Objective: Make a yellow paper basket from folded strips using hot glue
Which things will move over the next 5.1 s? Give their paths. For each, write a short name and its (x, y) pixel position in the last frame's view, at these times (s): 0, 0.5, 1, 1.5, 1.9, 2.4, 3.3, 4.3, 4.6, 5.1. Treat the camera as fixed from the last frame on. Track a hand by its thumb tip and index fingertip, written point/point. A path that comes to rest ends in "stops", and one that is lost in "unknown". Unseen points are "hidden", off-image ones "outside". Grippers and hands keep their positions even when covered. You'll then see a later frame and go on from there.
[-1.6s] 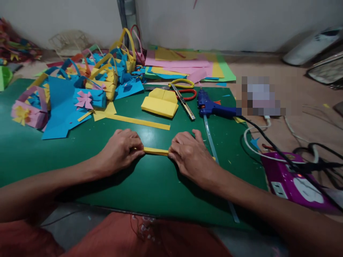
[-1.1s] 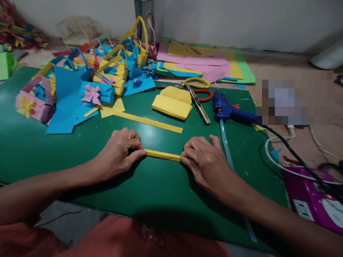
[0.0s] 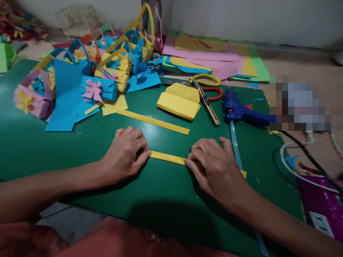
folded yellow paper strip: (182, 161) (184, 162) (184, 162) (182, 162) (181, 162) (188, 157) (182, 157) (194, 159) (179, 153) (168, 151)
left hand: (148, 150)/(143, 155) (148, 149)/(144, 156) (149, 151)/(172, 147) (152, 160)/(170, 153) (128, 159)/(141, 151) (181, 193)/(178, 150) (153, 186)/(155, 151) (180, 195)/(196, 160) (163, 186)/(184, 154) unknown
right hand: (190, 156)/(192, 164) (190, 156)/(192, 165) (188, 158)/(189, 160) (188, 158)/(188, 160) (189, 158)/(189, 160) (197, 157)/(188, 148) (232, 172)/(224, 165) (224, 174)/(218, 166) (192, 167)/(185, 156) (184, 167)/(179, 160)

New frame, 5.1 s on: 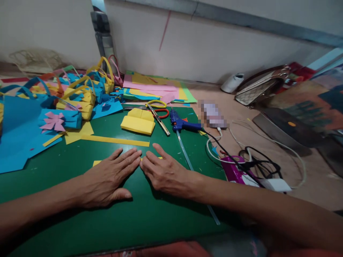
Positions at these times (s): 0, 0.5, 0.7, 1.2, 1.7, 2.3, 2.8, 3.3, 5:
folded yellow paper strip: (134, 161) (140, 160) (132, 161) (132, 160) (134, 159) (126, 155) (131, 150) (142, 162) (147, 154)
right hand: (147, 171)/(145, 167) (172, 167)/(165, 163) (186, 164)/(177, 161) (159, 164)/(152, 159) (163, 161)/(156, 156) (176, 159)/(172, 161) (174, 154)/(166, 153) (170, 157)/(164, 157) (152, 175)/(155, 182)

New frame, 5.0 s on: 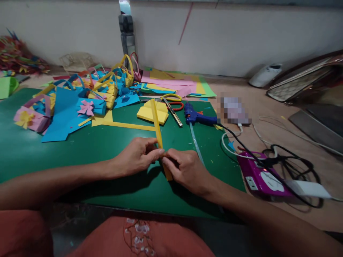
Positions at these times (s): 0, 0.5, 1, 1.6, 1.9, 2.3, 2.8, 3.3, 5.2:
folded yellow paper strip: (160, 139) (156, 152) (153, 148) (153, 150) (152, 154) (153, 152) (154, 151) (153, 150) (150, 151)
blue hot glue gun: (195, 116) (195, 116) (195, 116) (195, 116) (195, 116) (195, 116) (195, 116) (195, 116) (199, 138)
left hand: (164, 151)/(162, 156) (156, 152)/(161, 143) (153, 153)/(155, 153) (152, 152)/(153, 156) (151, 153)/(148, 157) (150, 152)/(147, 156) (150, 154)/(146, 158) (149, 153)/(146, 159) (146, 150)/(152, 154)
right hand: (163, 158)/(165, 165) (160, 162)/(159, 164) (167, 152)/(165, 152) (167, 153)/(158, 149) (168, 155)/(158, 151) (167, 154)/(158, 151) (174, 146)/(171, 141) (208, 120)/(201, 116) (195, 149)/(197, 152)

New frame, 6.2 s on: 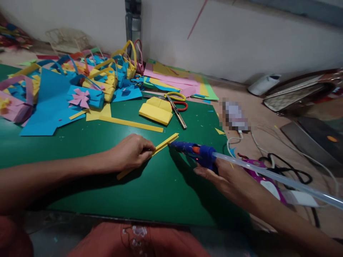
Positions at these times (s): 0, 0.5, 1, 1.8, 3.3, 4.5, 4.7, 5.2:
blue hot glue gun: (199, 153) (192, 159) (185, 166) (165, 178) (220, 147) (192, 128) (193, 127) (204, 125)
left hand: (152, 152)/(154, 157) (151, 152)/(154, 155) (148, 151)/(154, 156) (145, 150)/(153, 152) (151, 153)/(156, 153) (156, 152)/(167, 146) stops

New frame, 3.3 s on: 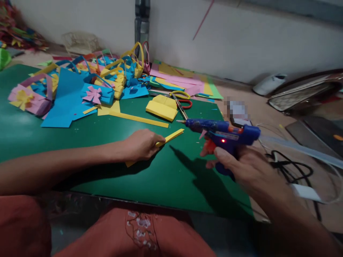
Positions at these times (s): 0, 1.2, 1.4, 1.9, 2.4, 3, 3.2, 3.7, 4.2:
blue hot glue gun: (224, 137) (197, 123) (198, 122) (209, 120) (198, 122) stops
left hand: (158, 147)/(162, 147) (162, 146)/(173, 141) (162, 147)/(174, 140) (161, 146)/(174, 141) (157, 147)/(171, 143) (146, 155)/(166, 146) (139, 160)/(160, 149) (128, 165)/(149, 158) (117, 167)/(136, 167)
right hand: (209, 148)/(204, 155) (185, 125)/(181, 126) (185, 125)/(182, 126) (193, 121)/(191, 123) (184, 127)/(182, 126) stops

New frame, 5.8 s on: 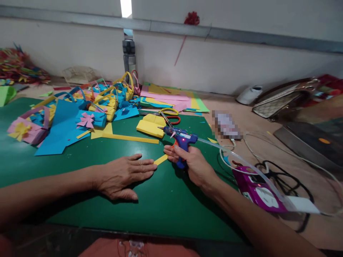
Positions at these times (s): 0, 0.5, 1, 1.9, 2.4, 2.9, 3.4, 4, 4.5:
folded yellow paper strip: (155, 163) (150, 167) (168, 172) (187, 143) (196, 130) stops
folded yellow paper strip: (131, 138) (131, 138) (131, 138) (131, 138) (132, 139) (132, 139) (142, 144) (150, 155) (148, 162)
blue hot glue gun: (183, 140) (186, 135) (216, 124) (198, 135) (190, 139) (189, 139) (189, 140) (182, 143) (183, 144)
left hand: (138, 201)/(157, 174) (113, 202)/(134, 185) (123, 211)/(146, 187) (180, 187)/(185, 162) (140, 142)/(142, 140) (136, 137)/(135, 140) (141, 143)/(140, 146) (147, 156)/(147, 158) (146, 162)/(144, 164)
right hand: (171, 144)/(168, 146) (173, 140)/(173, 141) (194, 130)/(193, 126) (183, 141)/(181, 139) (176, 147)/(176, 154) (175, 146)/(176, 154) (176, 147)/(176, 156) (170, 155)/(174, 159) (171, 155)/(173, 160)

